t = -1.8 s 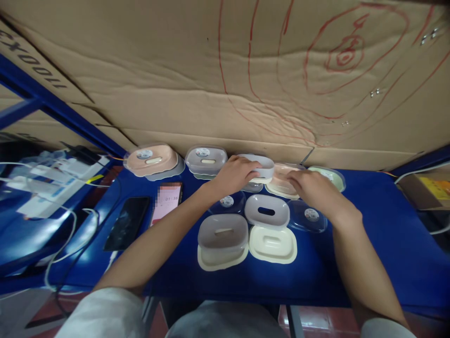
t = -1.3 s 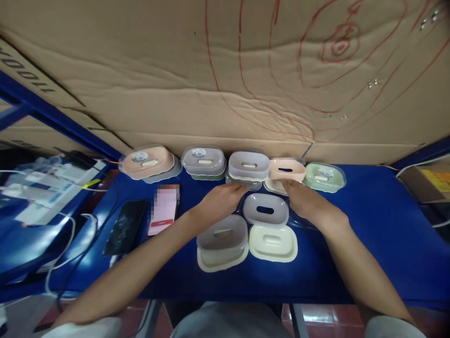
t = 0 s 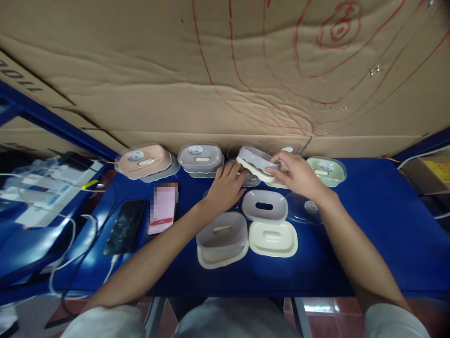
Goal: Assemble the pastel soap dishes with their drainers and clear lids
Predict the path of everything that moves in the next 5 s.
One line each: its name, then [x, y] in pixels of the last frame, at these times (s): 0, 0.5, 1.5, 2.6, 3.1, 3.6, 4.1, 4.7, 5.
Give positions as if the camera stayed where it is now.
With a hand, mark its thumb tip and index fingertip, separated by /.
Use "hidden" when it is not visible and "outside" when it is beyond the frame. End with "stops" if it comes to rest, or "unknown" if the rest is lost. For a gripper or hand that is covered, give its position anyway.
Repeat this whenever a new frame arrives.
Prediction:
grey soap drainer: [222, 232] [222, 232] [222, 232] [223, 245] [226, 237] [225, 234] [223, 236] stops
cream soap dish base: [222, 259] [222, 259] [222, 259] [221, 245] [226, 238] [226, 234] [223, 237] stops
grey soap drainer: [258, 160] [290, 155] [274, 195] [249, 178] stops
grey soap drainer: [246, 177] [249, 173] [243, 162] [222, 192] stops
cream soap dish base: [255, 171] [282, 166] [282, 166] [282, 166] [282, 166] [282, 166] [282, 166] hidden hidden
peach soap drainer: [297, 170] [297, 170] [297, 170] [277, 179] [281, 190] stops
green soap drainer: [326, 170] [326, 170] [326, 170] [326, 170] [322, 170] [325, 187] [320, 178] [284, 167] [284, 167]
left hand: [243, 187]/[247, 172] [242, 174]/[245, 175] [238, 175]/[243, 169] [224, 264]/[224, 243] [225, 252]/[226, 233] [226, 248]/[226, 232] [226, 251]/[220, 226] [183, 209]/[175, 188] [186, 184]/[171, 159]
right hand: [268, 169]/[270, 166] [303, 154]/[301, 148] [280, 220]/[268, 223] [289, 184]/[286, 177] [327, 181]/[331, 165] [337, 183]/[335, 178] [330, 188]/[324, 180] [217, 174]/[206, 159] [199, 162]/[191, 146]

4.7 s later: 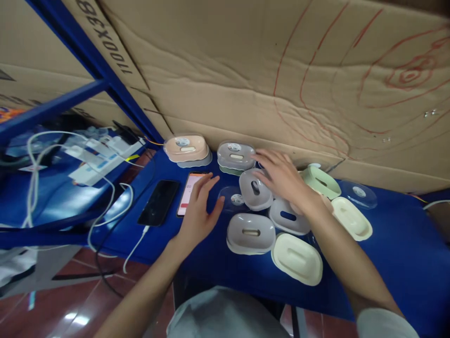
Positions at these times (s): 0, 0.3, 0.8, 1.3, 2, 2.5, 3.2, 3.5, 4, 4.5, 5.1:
grey soap drainer: [236, 156] [235, 156] [240, 155] [253, 157] [273, 173] [273, 176] [273, 182] stops
clear lid with sticker: [236, 150] [236, 150] [285, 175] hidden hidden hidden hidden hidden hidden hidden hidden
cream soap dish base: hidden hidden hidden [234, 166] [244, 163] [243, 161] [275, 166] [275, 165] [275, 165] hidden hidden
green soap drainer: hidden hidden hidden hidden [227, 164] [227, 164] [235, 161] [242, 160] [250, 165] [237, 158] [226, 159]
clear lid with sticker: hidden hidden hidden hidden hidden hidden [236, 157] [247, 155] [279, 158] [269, 156] [268, 158]
cream soap dish base: hidden hidden hidden hidden hidden hidden hidden [247, 164] [254, 170] [247, 169] [247, 169]
left hand: [221, 198]/[220, 178] [223, 176]/[216, 151] [237, 165]/[240, 160] [245, 171]/[249, 154] [242, 177]/[246, 151] [244, 168]/[247, 144] [236, 176]/[237, 149] [244, 179]/[244, 137] [251, 184]/[255, 170] [241, 168]/[240, 159] [197, 160]/[188, 132]
right hand: [256, 173]/[248, 157] [238, 159]/[234, 143] [287, 175]/[283, 167] [255, 169]/[252, 157] [261, 167]/[259, 168] [253, 174]/[251, 169] [273, 172]/[274, 157] [257, 173]/[253, 151] [288, 170]/[283, 156] [260, 171]/[255, 159] [259, 172]/[257, 164]

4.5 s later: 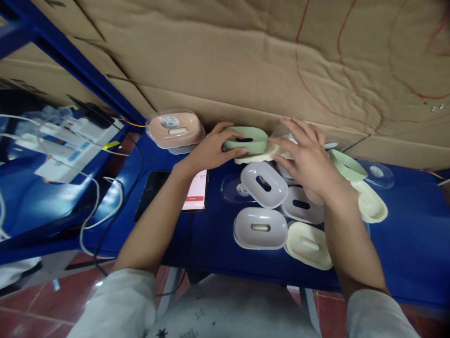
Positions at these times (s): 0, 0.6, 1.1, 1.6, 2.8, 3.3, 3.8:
green soap drainer: [245, 141] [230, 152] stops
clear lid with sticker: [285, 136] [294, 143] stops
peach soap drainer: [175, 130] [179, 126] [266, 153] [276, 158] [300, 135] [267, 143] hidden
clear lid with sticker: [170, 123] [172, 120] [260, 144] [321, 135] hidden hidden hidden
cream soap dish base: hidden hidden [262, 155] [275, 161] [223, 181] stops
grey soap drainer: [186, 148] [186, 148] [186, 148] [186, 148] [186, 148] [186, 138] [225, 156]
clear lid with sticker: hidden hidden [181, 133] [181, 133] [181, 133] [187, 133] [241, 140]
cream soap dish base: hidden hidden [185, 140] [185, 140] [185, 140] [189, 142] [235, 150]
left hand: [248, 153]/[244, 140] [192, 145]/[175, 108] [264, 176]/[272, 121] [267, 176]/[280, 156] [236, 161]/[236, 143] [191, 153]/[181, 122] [237, 176]/[242, 108]
right hand: [273, 156]/[266, 141] [273, 158]/[267, 147] [275, 165]/[271, 134] [331, 150]/[332, 129] [305, 153]/[298, 144] [280, 163]/[267, 156] [260, 170]/[250, 132]

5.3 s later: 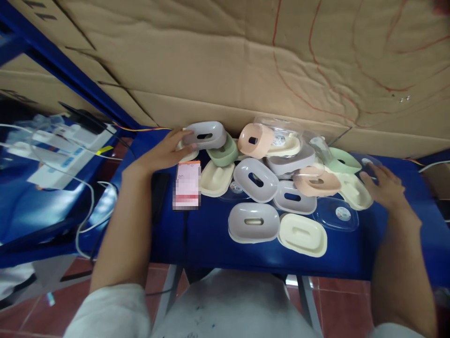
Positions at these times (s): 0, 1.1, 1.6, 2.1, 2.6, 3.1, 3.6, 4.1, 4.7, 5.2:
grey soap drainer: [254, 222] [250, 229] [236, 246] [238, 236] [253, 253] [248, 239] [249, 238] [248, 240] [265, 252] [402, 210]
cream soap dish base: [254, 223] [250, 229] [238, 244] [240, 235] [254, 252] hidden hidden hidden hidden hidden
clear lid with sticker: [236, 189] [236, 189] [236, 189] [239, 193] [241, 207] [250, 237] [251, 236] [251, 238] [268, 253] [403, 208]
grey soap drainer: [256, 179] [256, 179] [256, 179] [256, 179] [256, 179] [256, 179] [256, 179] [256, 179] [256, 179] [248, 200]
cream soap dish base: [187, 150] [179, 146] stops
left hand: [198, 145]/[194, 132] [241, 246]/[248, 231] [233, 256]/[235, 241] [234, 213]/[238, 198] [231, 224]/[237, 201] [240, 258]/[249, 234] [249, 258]/[252, 228] [248, 260]/[253, 228] [256, 274]/[257, 241] [247, 224]/[257, 216]
right hand: [360, 170]/[370, 164] [261, 248]/[254, 235] [263, 236]/[251, 226] [250, 254]/[244, 236] [267, 273]/[258, 261] [259, 255]/[255, 234] [261, 255]/[256, 239] [261, 257]/[260, 237] [288, 264]/[287, 253] [387, 219]/[424, 206]

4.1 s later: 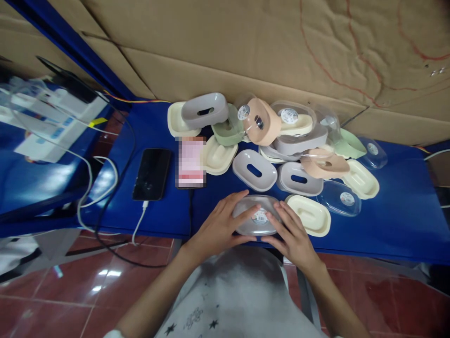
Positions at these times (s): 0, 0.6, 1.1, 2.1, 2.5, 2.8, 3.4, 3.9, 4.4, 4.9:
grey soap drainer: [257, 216] [276, 225] [405, 193] [404, 186] stops
cream soap dish base: [309, 215] [309, 215] [309, 215] [272, 220] [274, 215] [276, 214] [262, 215] [275, 222] [272, 218] [340, 217]
clear lid with sticker: [258, 215] [277, 227] [406, 192] [406, 186] stops
clear lid with sticker: [340, 198] [340, 198] [340, 198] [340, 198] [340, 198] [340, 198] [339, 198] [279, 221] [276, 219] [344, 218]
grey soap drainer: [255, 170] [255, 170] [254, 180] [271, 211] [273, 212] [276, 213] [262, 215] [277, 222] [274, 219] [342, 218]
left hand: [254, 237]/[260, 207] [263, 249]/[268, 216] [253, 204]/[264, 195] [269, 231]/[274, 222] [265, 232]/[274, 222] [263, 230]/[273, 222] [248, 232]/[261, 221] [264, 241]/[271, 208] [260, 237]/[268, 207] [237, 184]/[233, 161]
right hand: [266, 235]/[268, 214] [293, 240]/[296, 229] [388, 204]/[427, 190] [282, 232]/[283, 213] [288, 233]/[284, 218] [291, 233]/[290, 218] [328, 217]/[343, 198] [288, 242]/[289, 229] [283, 236]/[282, 220] [339, 238]/[359, 224]

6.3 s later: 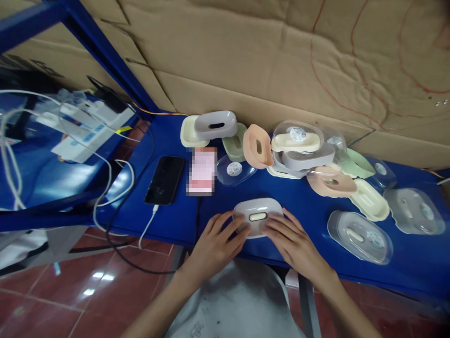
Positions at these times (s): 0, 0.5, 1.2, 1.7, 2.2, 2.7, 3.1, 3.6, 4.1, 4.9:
grey soap drainer: [257, 217] [256, 219] [262, 220] [259, 219] [249, 217] [248, 186] stops
peach soap drainer: [258, 146] [258, 146] [258, 146] [258, 146] [255, 147] [301, 209] [305, 205] [307, 203] [295, 210] [266, 225]
clear lid with sticker: [235, 170] [239, 169] [262, 219] [259, 219] [249, 217] [248, 184] stops
cream soap dish base: [193, 131] [193, 131] [193, 131] [193, 131] [193, 131] [193, 131] [194, 131] [195, 142] [266, 233] [262, 227]
left hand: [239, 235]/[250, 229] [237, 183]/[237, 156] [257, 243]/[264, 211] [255, 236]/[264, 212] [240, 235]/[248, 210] [242, 177]/[246, 155] [208, 142]/[198, 124] [187, 150]/[186, 136] [230, 251]/[256, 250] [245, 230]/[251, 217]
right hand: [274, 238]/[259, 232] [268, 243]/[260, 231] [272, 237]/[269, 218] [271, 238]/[269, 216] [250, 173]/[247, 164] [322, 233]/[329, 215] [297, 230]/[310, 209] [303, 225]/[305, 210] [305, 236]/[302, 221] [272, 247]/[265, 234]

